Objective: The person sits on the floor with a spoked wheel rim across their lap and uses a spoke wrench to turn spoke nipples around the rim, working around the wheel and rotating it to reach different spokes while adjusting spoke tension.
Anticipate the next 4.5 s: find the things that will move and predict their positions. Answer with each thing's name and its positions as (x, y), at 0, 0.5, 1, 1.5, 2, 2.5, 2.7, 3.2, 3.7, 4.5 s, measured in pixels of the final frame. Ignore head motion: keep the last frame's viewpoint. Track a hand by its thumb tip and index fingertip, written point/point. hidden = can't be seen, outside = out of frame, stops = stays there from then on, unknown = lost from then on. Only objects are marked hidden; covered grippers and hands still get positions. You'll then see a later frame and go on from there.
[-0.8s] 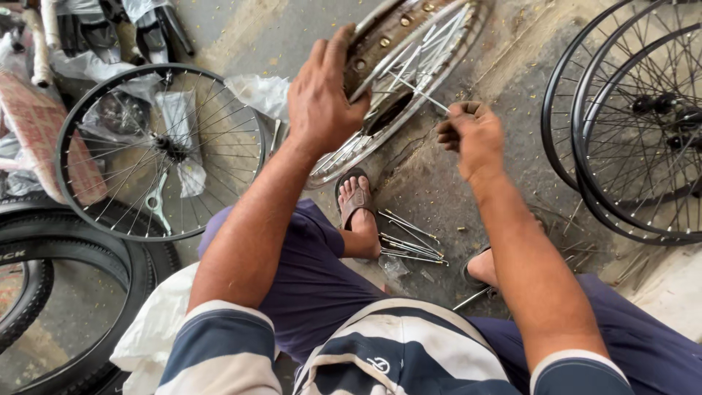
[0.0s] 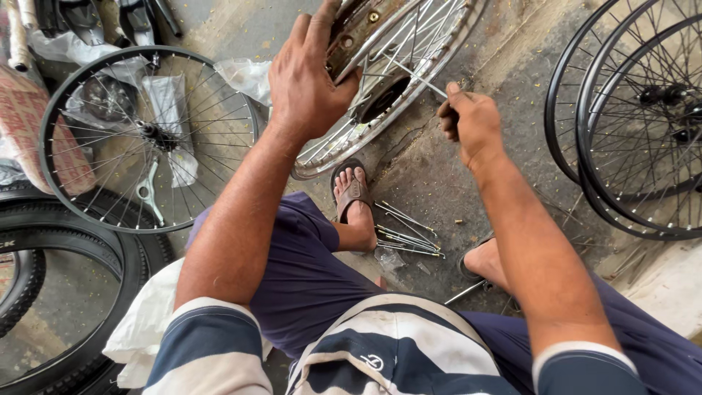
chrome spoked wheel with hub: (378, 81) (377, 80) (374, 81) (373, 80) (376, 81) (376, 80) (376, 79) (377, 78) (403, 111) (468, 127)
left hand: (347, 72)/outside (352, 70)/outside (353, 68)/(334, 1) (354, 67)/(334, 3) (360, 73)/(342, 6) (358, 75)/(339, 1) (362, 75)/(344, 5) (360, 78)/(346, 6) (405, 60)/(399, 50) (401, 89)/(406, 96)
right hand: (451, 86)/(443, 111) (436, 100)/(459, 108) (457, 82)/(448, 115) (435, 97)/(455, 95) (431, 84)/(455, 95) (427, 85)/(448, 90) (431, 75)/(447, 80) (423, 76)/(438, 79) (479, 93)/(509, 39) (527, 157)/(597, 124)

